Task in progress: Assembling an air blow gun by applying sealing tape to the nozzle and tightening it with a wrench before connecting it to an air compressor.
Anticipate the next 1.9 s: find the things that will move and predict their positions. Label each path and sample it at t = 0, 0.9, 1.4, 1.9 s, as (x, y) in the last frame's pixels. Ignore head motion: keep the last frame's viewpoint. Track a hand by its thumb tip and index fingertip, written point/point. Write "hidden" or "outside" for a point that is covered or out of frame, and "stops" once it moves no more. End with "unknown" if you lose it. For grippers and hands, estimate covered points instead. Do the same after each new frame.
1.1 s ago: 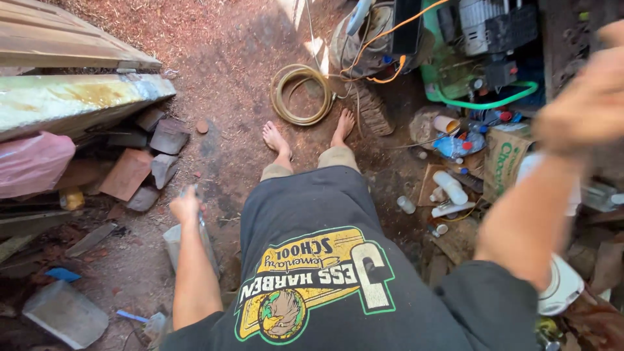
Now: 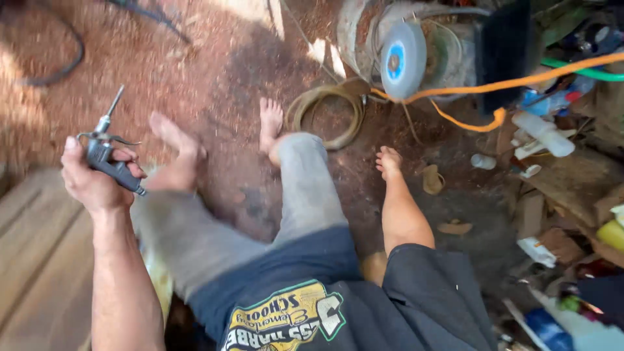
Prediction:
air blow gun: (103, 154) (25, 36) outside outside
coiled yellowish air hose: (327, 115) (326, 120) (282, 88) (306, 105)
left hand: (64, 148)/(109, 148) outside outside outside
right hand: (383, 146)/(379, 146) (365, 154)/(365, 147) outside (225, 24)/(217, 6)

